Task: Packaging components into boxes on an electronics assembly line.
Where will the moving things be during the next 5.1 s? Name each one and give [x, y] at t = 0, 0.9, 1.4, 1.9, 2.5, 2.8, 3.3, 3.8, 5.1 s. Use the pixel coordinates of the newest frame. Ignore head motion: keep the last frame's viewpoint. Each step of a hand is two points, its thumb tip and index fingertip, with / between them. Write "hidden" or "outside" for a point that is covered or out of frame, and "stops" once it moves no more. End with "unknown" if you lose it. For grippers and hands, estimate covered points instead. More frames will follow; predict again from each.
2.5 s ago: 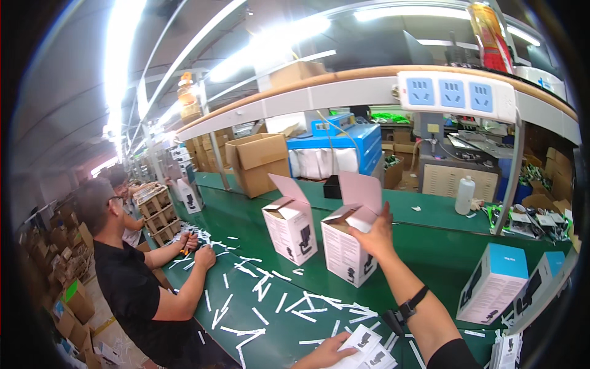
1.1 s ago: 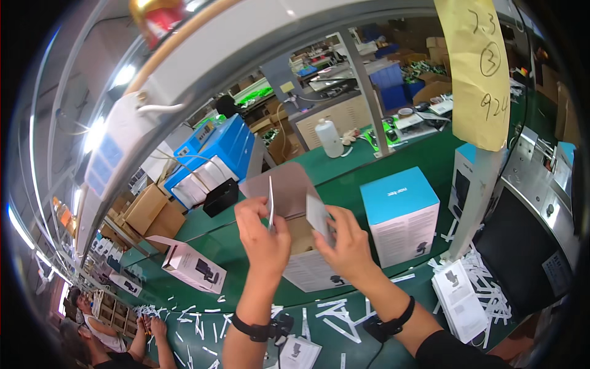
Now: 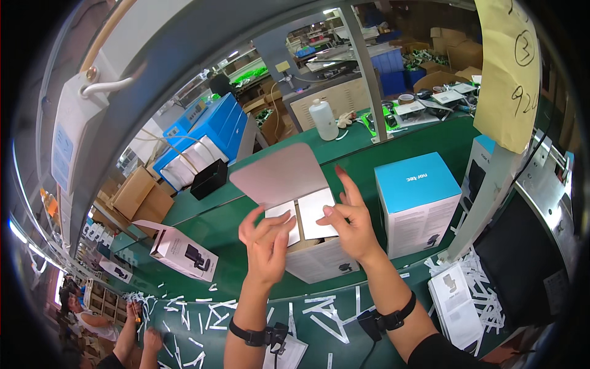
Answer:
white product box with blue lid: [312, 242] [311, 232] [319, 232] [328, 234] [346, 228] [405, 222] stops
white product box with blue lid: [184, 254] [184, 254] [184, 254] [184, 254] [184, 254] [184, 254] [184, 254] [226, 236] [280, 240]
white instruction booklet: hidden hidden hidden hidden hidden [286, 359] [271, 331] [245, 306] [208, 220]
left hand: [288, 239]/[286, 217] [294, 232]/[275, 209] [318, 247]/[309, 232] [315, 232]/[315, 225] [274, 349]/[243, 323] [284, 359]/[270, 350] [258, 323]/[258, 323] [229, 300]/[235, 292] [198, 228]/[191, 222]
right hand: [326, 211]/[318, 219] [326, 226]/[329, 210] [347, 251]/[348, 227] [346, 232]/[355, 220] [359, 226]/[356, 224] [345, 251]/[343, 248] [281, 286]/[276, 278] [205, 253]/[214, 200] [259, 247]/[276, 220]

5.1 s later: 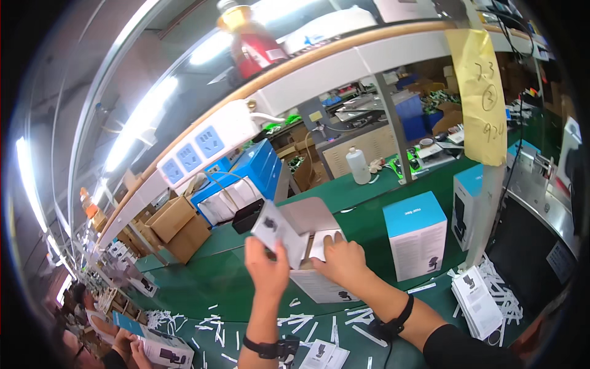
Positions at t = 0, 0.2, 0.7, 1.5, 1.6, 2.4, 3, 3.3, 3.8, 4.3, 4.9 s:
white product box with blue lid: [321, 268] [323, 269] [326, 262] [331, 255] [330, 255] [346, 251] [357, 257] [360, 262] [363, 262] [360, 251] [377, 241]
white instruction booklet: [279, 234] [286, 229] [288, 235] [303, 244] [301, 246] hidden hidden hidden hidden hidden hidden
left hand: [270, 240]/[264, 235] [289, 236]/[280, 232] [286, 244]/[278, 232] [306, 252]/[303, 239] [305, 252]/[301, 238] [329, 250]/[320, 228] [348, 252]/[335, 238] [356, 258]/[343, 242] [358, 262]/[356, 247] [365, 270]/[355, 253] [369, 263]/[360, 254]
right hand: [313, 263]/[328, 241] [320, 254]/[335, 241] [340, 248]/[349, 229] [338, 254]/[338, 222] [339, 255]/[337, 223] [358, 248]/[352, 247] [375, 239]/[374, 228] [382, 251]/[386, 222] [396, 236]/[392, 231] [402, 247]/[390, 240] [390, 253]/[391, 249]

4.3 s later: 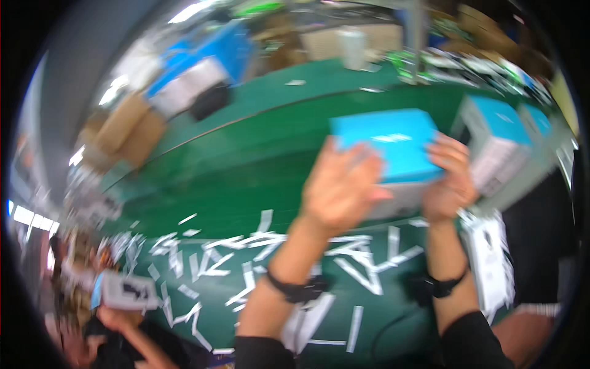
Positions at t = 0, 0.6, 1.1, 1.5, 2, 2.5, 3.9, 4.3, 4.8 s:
white product box with blue lid: [389, 161] [445, 150] [433, 148] [436, 151] [452, 166] [491, 148] stops
white product box with blue lid: [125, 291] [125, 291] [125, 291] [125, 291] [125, 291] [125, 291] [174, 198] [199, 223] [321, 194]
white instruction booklet: hidden hidden hidden hidden hidden [299, 310] [307, 245] [285, 246] [237, 133]
left hand: [386, 193]/[379, 162] [397, 183]/[384, 165] [401, 160]/[394, 153] [399, 150]/[395, 143] [386, 179]/[402, 149] [304, 327]/[269, 285] [295, 235]/[293, 223] [282, 245]/[279, 229] [255, 144]/[231, 127]
right hand: [453, 175]/[430, 156] [436, 180]/[433, 172] [423, 163]/[438, 154] [430, 149]/[441, 144] [451, 139]/[449, 123] [452, 152]/[444, 135] [175, 190]/[184, 137] [295, 172]/[306, 87] [332, 171]/[374, 100]

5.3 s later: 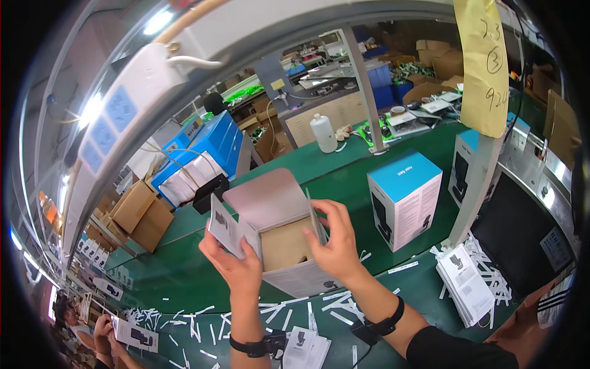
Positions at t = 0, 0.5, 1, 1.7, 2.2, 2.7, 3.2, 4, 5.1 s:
white product box with blue lid: [290, 254] [297, 245] [293, 251] [319, 241] [321, 236] [306, 238] [318, 231] [344, 239] [356, 245]
left hand: [243, 242]/[211, 223] [263, 240]/[251, 225] [278, 247]/[247, 219] [312, 245]/[294, 233] [303, 248]/[294, 240] [297, 243]/[297, 237] [333, 270]/[321, 257] [336, 241]/[333, 241] [325, 363]/[296, 345]
right hand: [305, 229]/[315, 204] [304, 244]/[305, 216] [304, 249]/[300, 245] [327, 221]/[345, 193] [334, 241]/[333, 223] [338, 228]/[337, 217] [396, 236]/[362, 232] [367, 230]/[374, 222] [433, 253]/[420, 265]

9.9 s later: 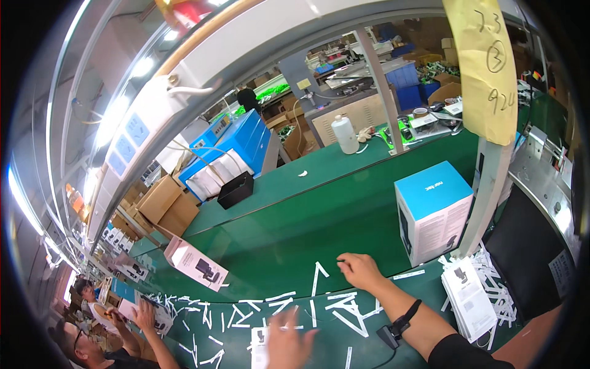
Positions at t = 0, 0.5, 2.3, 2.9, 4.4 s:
white paper strip: [315, 280] [315, 280] [315, 280] [315, 280] [330, 283]
left hand: [315, 332]/[297, 309] [380, 296]/[378, 289] [379, 288]/[379, 285] [380, 288]/[380, 286] [437, 367]/[446, 352]
right hand: [335, 265]/[335, 260] [347, 260]/[346, 251] [344, 262]/[340, 248] [353, 255]/[355, 242] [360, 262]/[361, 255]

